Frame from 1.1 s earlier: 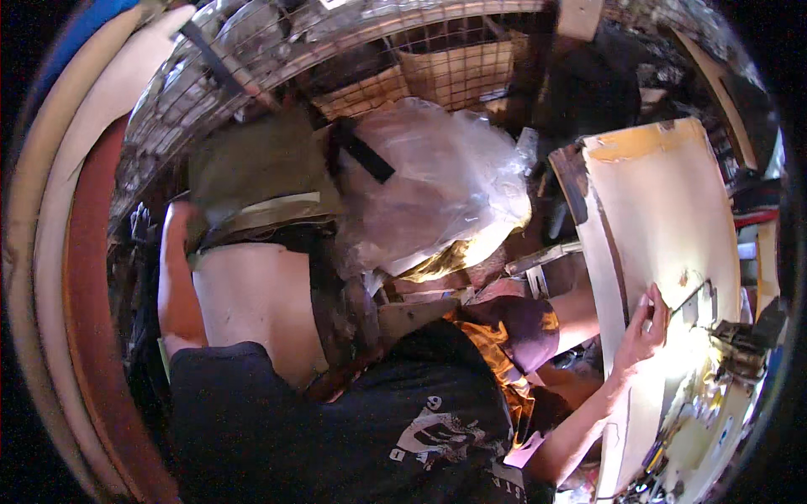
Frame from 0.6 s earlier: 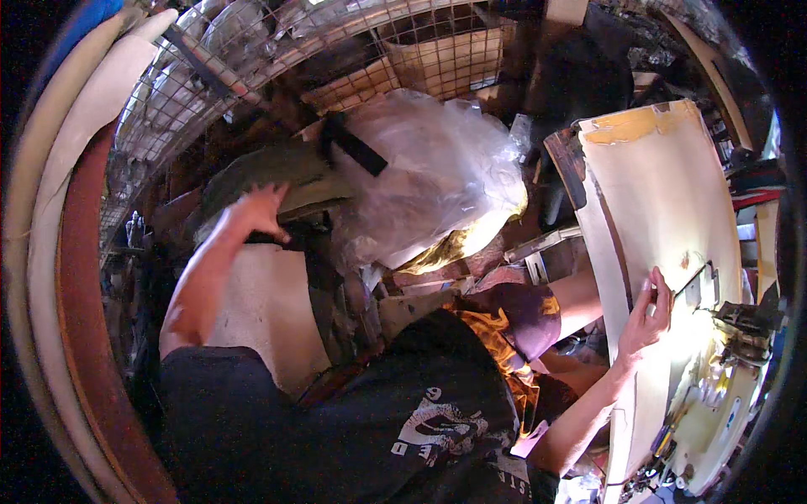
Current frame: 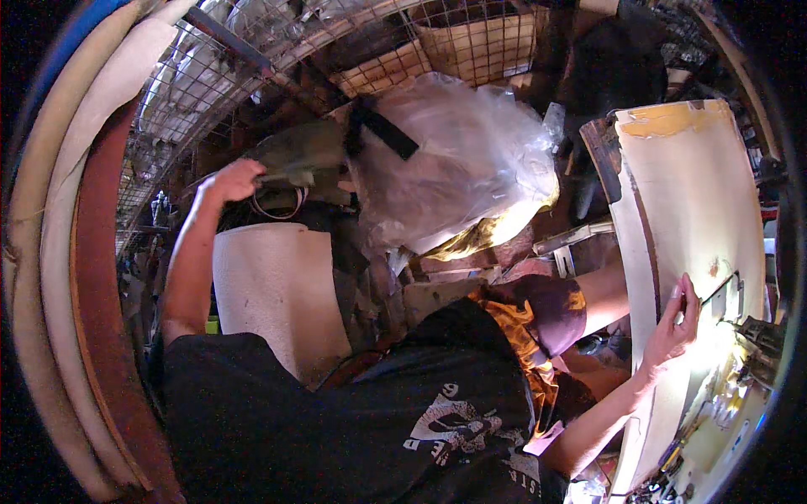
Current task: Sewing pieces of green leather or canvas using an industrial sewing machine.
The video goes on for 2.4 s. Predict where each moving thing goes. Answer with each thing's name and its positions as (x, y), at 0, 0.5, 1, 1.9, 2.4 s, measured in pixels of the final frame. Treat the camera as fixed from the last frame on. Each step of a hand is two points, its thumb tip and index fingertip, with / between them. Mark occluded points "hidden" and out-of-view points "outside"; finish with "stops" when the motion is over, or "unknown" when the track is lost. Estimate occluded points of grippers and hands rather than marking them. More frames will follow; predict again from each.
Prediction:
stack of olive green fabric pieces: (290, 164) (288, 166) (270, 124) (318, 73) (439, 139)
left hand: (260, 186)/(263, 172) (296, 202)/(309, 160) (252, 140)/(245, 111) (278, 77)/(268, 38) (483, 194)/(471, 146)

